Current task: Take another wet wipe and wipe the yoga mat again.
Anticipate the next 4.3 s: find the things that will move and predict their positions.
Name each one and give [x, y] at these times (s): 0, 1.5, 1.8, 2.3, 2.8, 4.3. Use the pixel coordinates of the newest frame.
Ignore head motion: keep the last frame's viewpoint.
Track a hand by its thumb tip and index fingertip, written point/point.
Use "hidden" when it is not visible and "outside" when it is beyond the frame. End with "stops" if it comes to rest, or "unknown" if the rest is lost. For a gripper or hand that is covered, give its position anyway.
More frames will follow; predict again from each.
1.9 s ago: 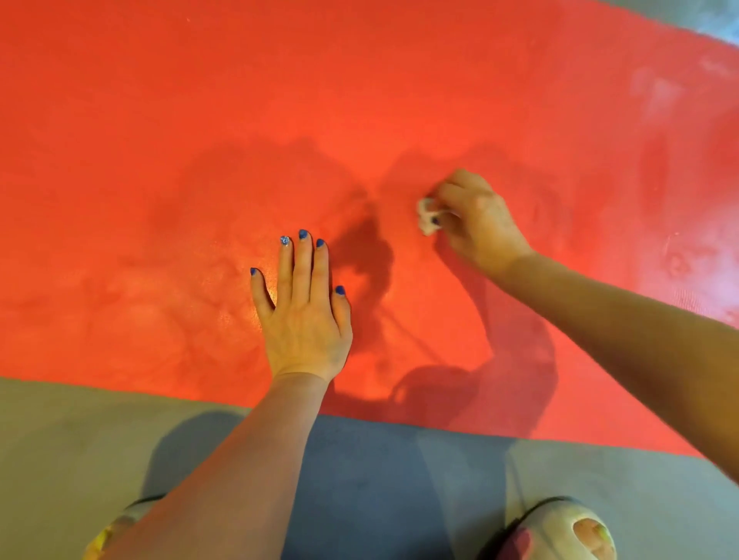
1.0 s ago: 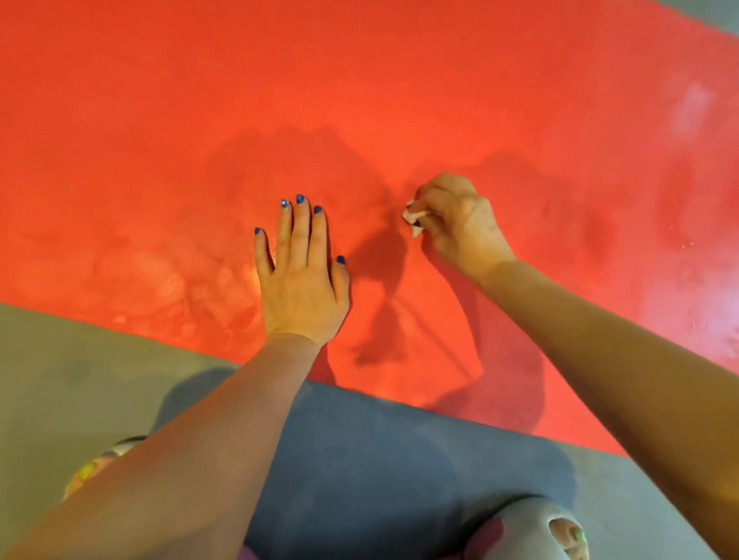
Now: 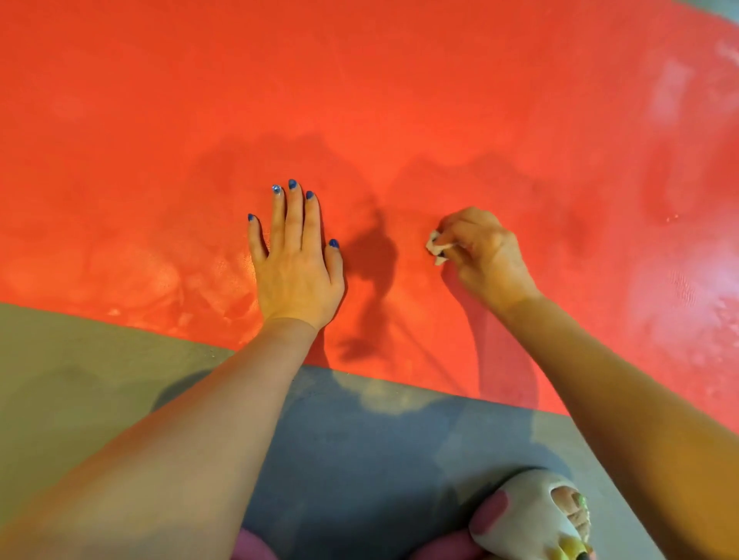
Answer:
white wet wipe: [436, 246] [410, 302] [432, 310] [326, 329] [337, 332] [535, 382]
left hand: [327, 242]/[304, 195] [290, 268]/[279, 223] [291, 267]/[280, 222] [288, 268]/[277, 222] [288, 269]/[277, 222] [398, 292]/[386, 241]
right hand: [447, 245]/[436, 248] [424, 308]/[410, 309] [448, 332]/[428, 316] [350, 335]/[333, 334] [353, 340]/[344, 342] [546, 387]/[534, 382]

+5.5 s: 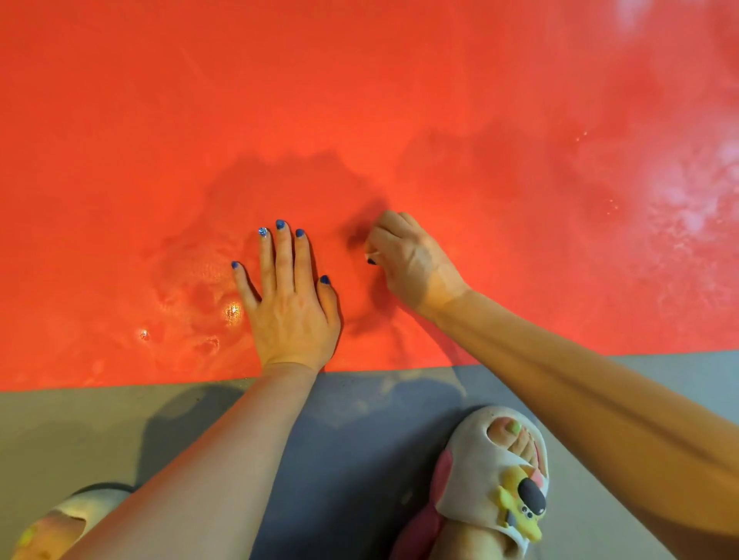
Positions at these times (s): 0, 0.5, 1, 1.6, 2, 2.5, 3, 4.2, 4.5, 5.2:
white wet wipe: [371, 255] [371, 250] [388, 208] [371, 207] [421, 152] [381, 134] [440, 119] [353, 50] [382, 19] outside
left hand: [316, 282]/[292, 233] [332, 210]/[309, 161] [335, 211]/[313, 166] [330, 161]/[308, 122] [331, 162]/[310, 123] [328, 145]/[309, 121] [332, 132]/[316, 92] [327, 139]/[311, 89] stops
right hand: [385, 254]/[374, 257] [391, 251]/[378, 249] [395, 206]/[389, 208] [395, 213]/[376, 203] [429, 153]/[420, 161] [384, 128]/[380, 135] [443, 117]/[436, 131] [367, 52]/[361, 52] [389, 26]/[379, 31] outside

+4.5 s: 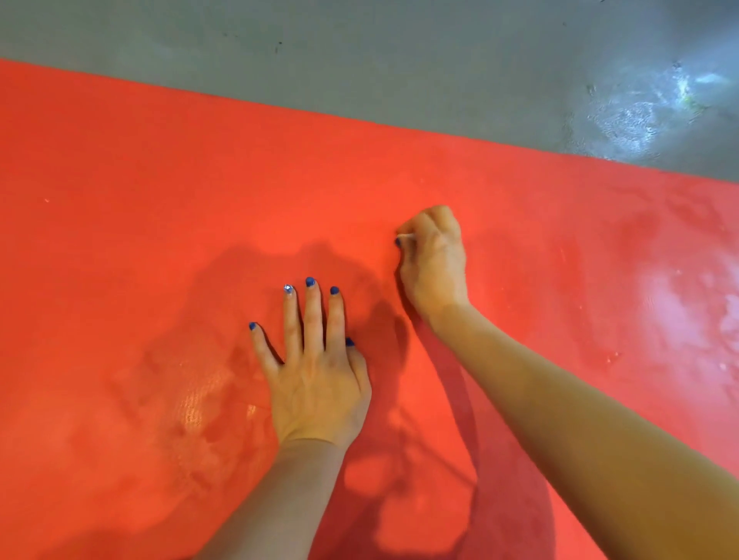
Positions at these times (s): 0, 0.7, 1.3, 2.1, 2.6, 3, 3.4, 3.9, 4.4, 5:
white wet wipe: [404, 236] [459, 181] [501, 157] [475, 196] [471, 235] [544, 213] [539, 221] [528, 254] [503, 297] [568, 309]
left hand: [340, 347]/[327, 294] [340, 348]/[327, 296] [340, 346]/[327, 296] [339, 345]/[326, 295] [338, 345]/[325, 293] [338, 344]/[325, 293] [391, 417]/[381, 361] stops
right hand: [411, 242]/[401, 245] [461, 190]/[452, 189] [510, 168]/[496, 158] [487, 203]/[473, 203] [486, 243]/[476, 244] [553, 226]/[539, 216] [546, 227]/[531, 230] [531, 262]/[517, 270] [511, 300]/[504, 315] [582, 318]/[570, 321]

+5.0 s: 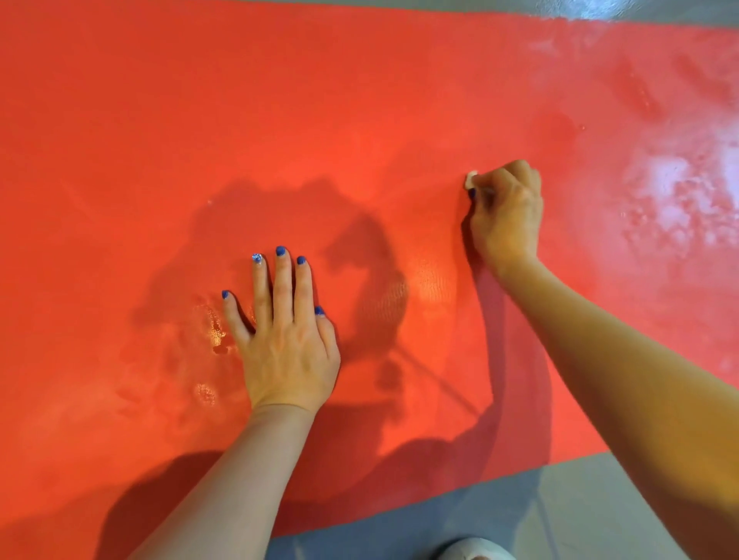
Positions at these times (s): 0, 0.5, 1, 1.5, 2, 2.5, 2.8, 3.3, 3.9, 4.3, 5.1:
white wet wipe: [470, 180] [486, 209] [480, 241] [482, 242] [494, 271] [500, 306] [405, 385] [418, 405] [485, 384] [488, 407] [530, 422]
left hand: [311, 313]/[293, 261] [311, 312]/[292, 260] [311, 310]/[293, 260] [331, 399]/[316, 346] [329, 399]/[314, 345] [329, 398]/[314, 345] [326, 397]/[313, 346] [328, 398]/[313, 346] [330, 397]/[315, 345] [331, 396]/[315, 344] [381, 490]/[374, 387]
right hand: [483, 186]/[474, 193] [494, 212]/[486, 224] [492, 249]/[487, 261] [491, 249]/[484, 247] [499, 271]/[491, 278] [513, 306]/[505, 313] [415, 383]/[412, 391] [429, 400]/[426, 414] [506, 389]/[496, 393] [506, 410]/[496, 418] [548, 460]/[524, 397]

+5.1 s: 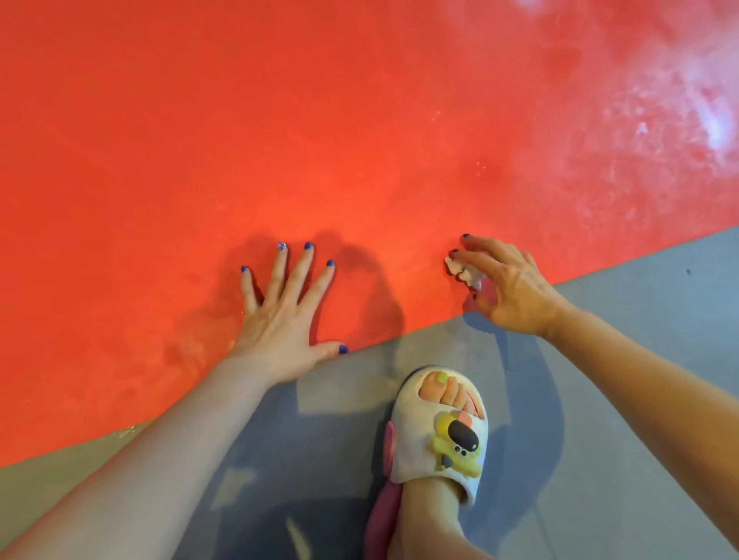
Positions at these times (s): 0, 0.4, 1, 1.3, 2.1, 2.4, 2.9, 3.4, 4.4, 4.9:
white wet wipe: [462, 271] [458, 274] [497, 238] [387, 253] [333, 294] [315, 307] [313, 307] [342, 308] [268, 298] [354, 245]
red yoga mat: [352, 144] [343, 147] [307, 146] [279, 112] [239, 148] [254, 164] stops
left hand: [346, 338]/[326, 254] [325, 349]/[352, 287] [284, 339]/[377, 264] [93, 378]/[205, 294] [189, 394]/[188, 316] [223, 285]/[208, 231] [228, 279]/[203, 240] [221, 281]/[199, 242] [221, 281]/[197, 242] [219, 262]/[196, 216]
right hand: [478, 295]/[456, 255] [477, 319]/[441, 251] [528, 267]/[475, 218] [434, 276]/[368, 235] [312, 356]/[294, 287] [343, 301]/[305, 281] [323, 316]/[313, 302] [357, 305]/[340, 300] [273, 295]/[277, 302] [363, 245]/[357, 249]

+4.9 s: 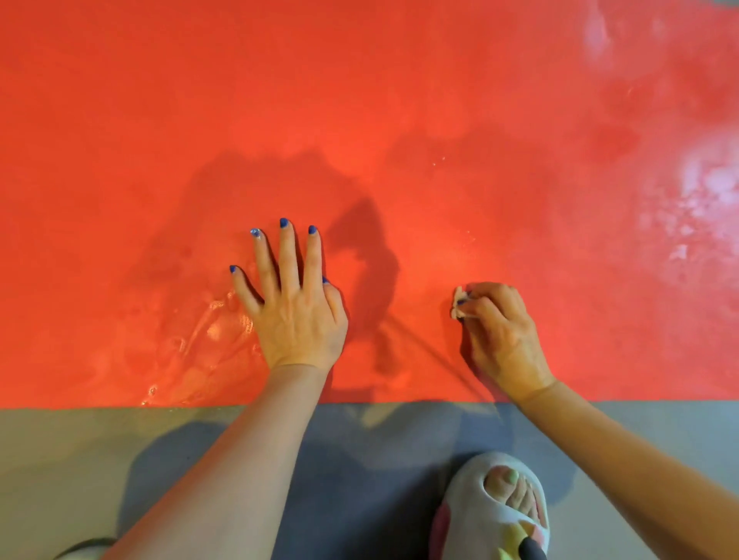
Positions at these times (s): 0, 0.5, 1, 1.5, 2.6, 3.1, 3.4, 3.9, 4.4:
white wet wipe: [460, 303] [449, 263] [474, 222] [456, 192] [385, 130] [409, 92] [459, 90] [450, 82] [410, 42]
left hand: [316, 284]/[306, 229] [314, 282]/[304, 228] [315, 283]/[304, 229] [311, 283]/[300, 232] [339, 224]/[318, 173] [339, 224]/[318, 173] [340, 217]/[320, 171] [359, 159]/[337, 113] [358, 160]/[336, 117]
right hand: [470, 306]/[462, 309] [461, 260]/[451, 267] [481, 222]/[472, 229] [457, 194]/[457, 202] [393, 132]/[394, 140] [416, 99]/[416, 102] [463, 92]/[460, 97] [446, 78]/[447, 87] [409, 46]/[407, 53]

